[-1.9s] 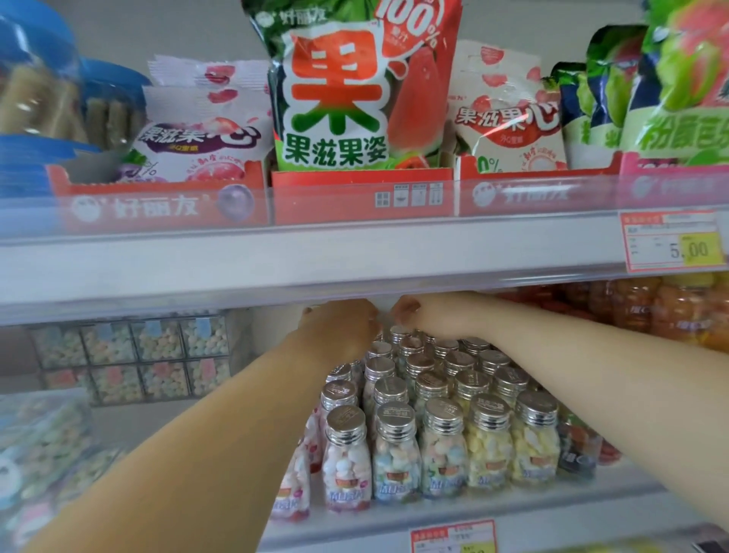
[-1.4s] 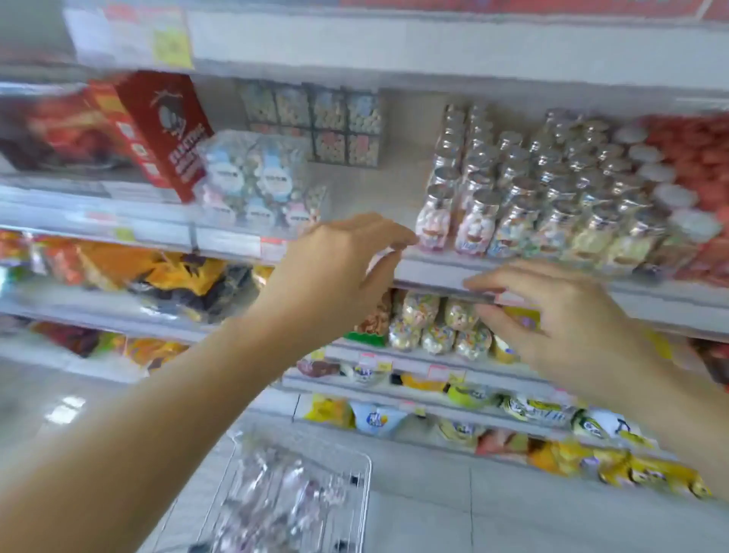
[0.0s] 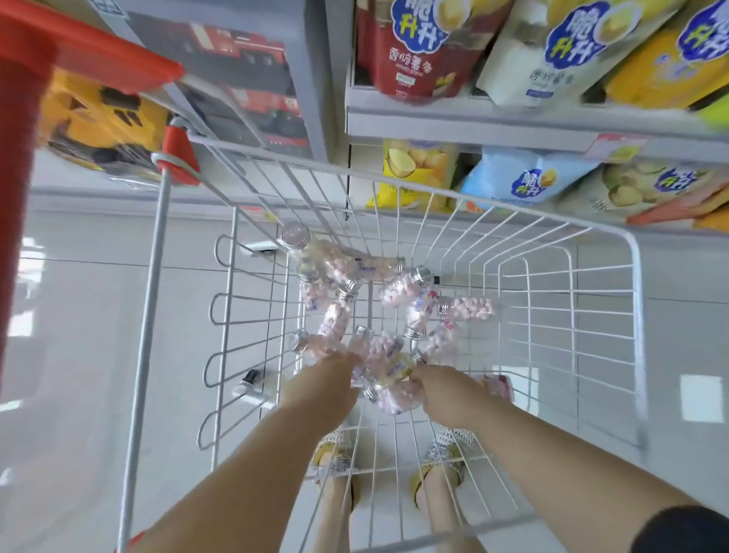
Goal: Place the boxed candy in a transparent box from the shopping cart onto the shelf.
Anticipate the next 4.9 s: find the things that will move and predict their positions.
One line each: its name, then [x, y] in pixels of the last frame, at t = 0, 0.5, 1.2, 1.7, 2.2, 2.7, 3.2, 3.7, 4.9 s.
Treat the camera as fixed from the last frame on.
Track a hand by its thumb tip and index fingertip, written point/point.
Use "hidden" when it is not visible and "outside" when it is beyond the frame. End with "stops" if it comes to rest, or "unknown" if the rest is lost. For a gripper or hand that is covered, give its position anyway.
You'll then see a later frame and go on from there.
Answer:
small clear bottle of pink candy: [355, 351] [379, 352] hidden hidden hidden hidden hidden hidden hidden
small clear bottle of pink candy: [398, 397] [412, 383] hidden hidden hidden hidden hidden hidden hidden
left hand: [357, 384]/[361, 361] [380, 357]/[366, 351] unknown
right hand: [439, 401]/[412, 382] [431, 394]/[427, 380] unknown

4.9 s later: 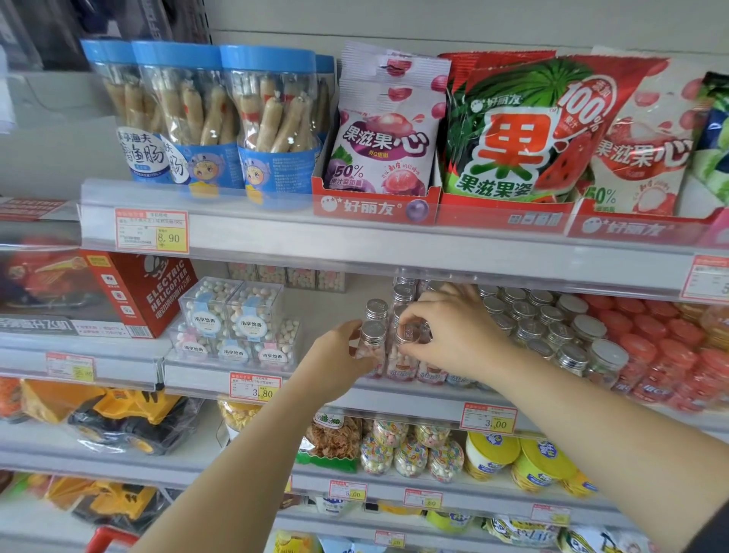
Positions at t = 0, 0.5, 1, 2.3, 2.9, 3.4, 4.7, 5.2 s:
small clear bottle of pink candy: hidden hidden hidden outside outside outside [347, 291] [375, 299]
small clear bottle of pink candy: hidden hidden hidden outside outside outside [406, 279] [406, 279]
left hand: [377, 361]/[366, 322] [374, 361]/[367, 326] [364, 358]/[364, 324] outside outside outside [345, 288]/[350, 284] [370, 323]/[373, 314]
right hand: [394, 348]/[396, 324] [389, 354]/[370, 308] [390, 354]/[375, 297] outside outside outside [416, 280]/[421, 284] [420, 273]/[421, 277]

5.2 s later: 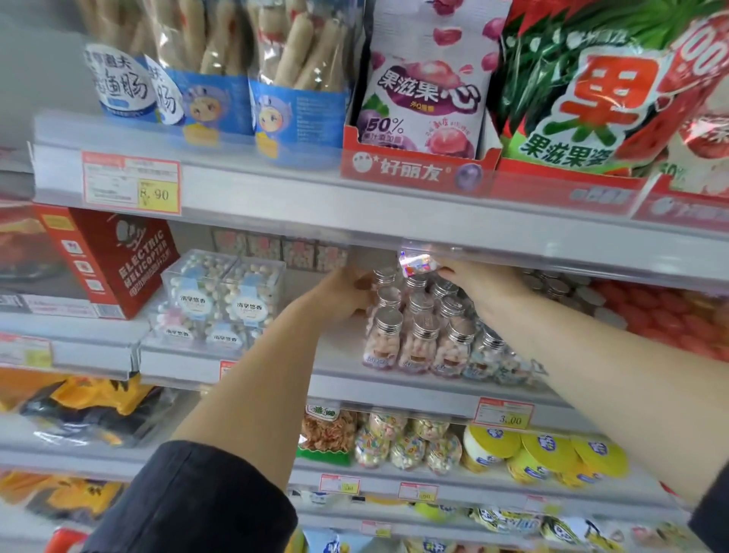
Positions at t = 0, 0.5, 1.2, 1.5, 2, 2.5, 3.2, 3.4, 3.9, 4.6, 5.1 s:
small clear bottle of pink candy: [418, 262] [416, 258] [387, 248] [393, 258] [394, 258] [392, 262] hidden hidden hidden hidden hidden
left hand: [377, 309]/[379, 300] [351, 275]/[371, 252] [356, 293]/[364, 261] [362, 296]/[365, 268] [364, 304]/[385, 296] [367, 310]/[387, 301] outside outside outside outside outside
right hand: [435, 257]/[434, 261] [430, 261]/[438, 250] [384, 248]/[387, 222] [393, 269]/[379, 248] [394, 265]/[385, 249] [408, 267]/[396, 270] outside outside outside outside outside

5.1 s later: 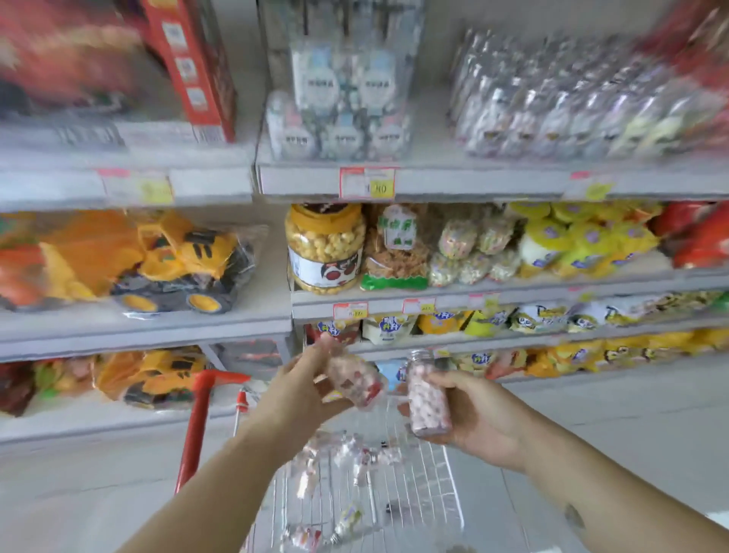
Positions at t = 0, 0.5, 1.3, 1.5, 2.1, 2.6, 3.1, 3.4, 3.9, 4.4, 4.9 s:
small clear bottle of pink candy: [353, 376] [429, 297] [426, 46] [429, 43] [429, 54] [442, 17] [457, 48] [458, 46] hidden hidden hidden
small clear bottle of pink candy: [427, 396] [578, 304] outside [467, 15] [475, 38] [476, 38] hidden hidden hidden hidden hidden
left hand: [342, 340]/[353, 357] [433, 265]/[388, 270] [435, 45]/[416, 27] [436, 41]/[438, 30] [432, 63]/[440, 56] [447, 27]/outside [459, 57]/[465, 77] [471, 49]/[474, 73] [480, 23]/[473, 1] [323, 414]/[334, 402] [347, 451]/[352, 422]
right hand: [423, 387]/[404, 386] [545, 279]/[559, 283] outside [459, 8]/[470, 4] [452, 37]/[454, 44] [445, 3]/outside [448, 37]/[449, 31] [446, 37]/[455, 37] [491, 14]/[479, 30] [400, 428]/[397, 426] [394, 463]/[383, 451]

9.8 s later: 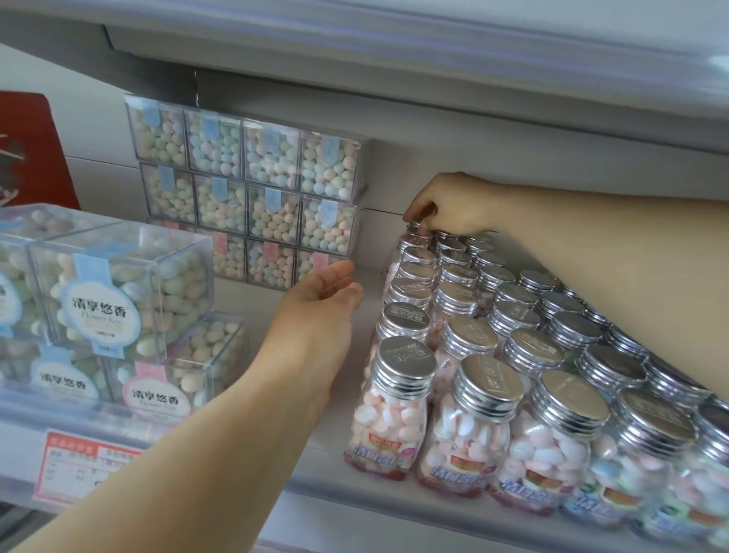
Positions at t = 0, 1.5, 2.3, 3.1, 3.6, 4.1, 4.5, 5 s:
left hand: [363, 290]/[360, 270] [364, 291]/[360, 274] [391, 231]/[425, 284] unknown
right hand: [424, 225]/[406, 217] [454, 198]/[430, 196] [492, 248]/[481, 259] unknown

